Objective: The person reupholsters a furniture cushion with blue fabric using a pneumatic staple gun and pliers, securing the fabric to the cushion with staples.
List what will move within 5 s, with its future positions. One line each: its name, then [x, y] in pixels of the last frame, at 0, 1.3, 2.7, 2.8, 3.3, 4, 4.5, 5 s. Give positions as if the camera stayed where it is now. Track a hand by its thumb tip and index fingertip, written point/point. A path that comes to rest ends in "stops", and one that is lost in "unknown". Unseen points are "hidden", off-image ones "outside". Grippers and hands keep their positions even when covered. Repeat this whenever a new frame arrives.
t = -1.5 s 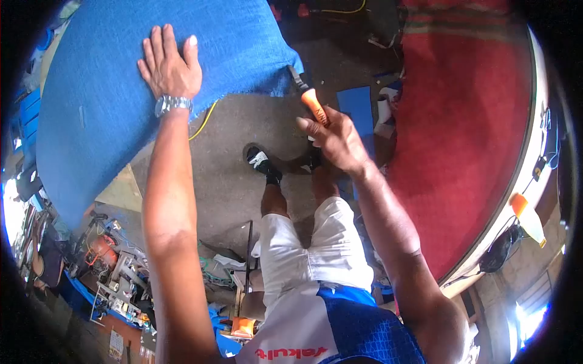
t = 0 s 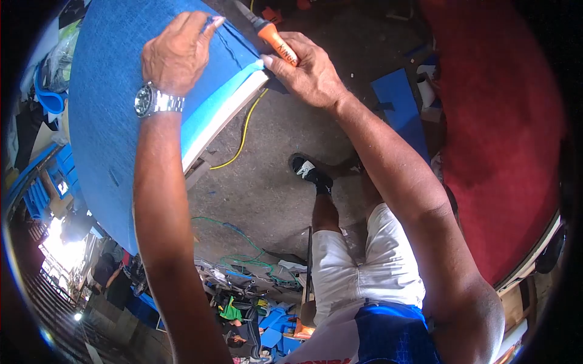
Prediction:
orange-handled pliers: [269, 33] [331, 76] [275, 116] [278, 116] [294, 102] [289, 101] [288, 94] [334, 88]
blue upholstery fabric: [128, 100] [170, 32] [122, 95] [124, 92] [142, 65] [160, 38] [151, 44] [134, 56]
left hand: [214, 26]/[204, 22] [218, 61]/[200, 34] [206, 47]/[181, 25] [205, 47]/[182, 26] [204, 54]/[187, 29] [249, 65]/[233, 28] [230, 19]/[215, 27] [227, 28]/[212, 18]
right hand: [260, 65]/[269, 48] [318, 104]/[324, 90] [263, 136]/[281, 128] [266, 136]/[281, 135] [303, 120]/[309, 115] [286, 116]/[291, 119] [286, 110]/[287, 107] [330, 112]/[334, 92]

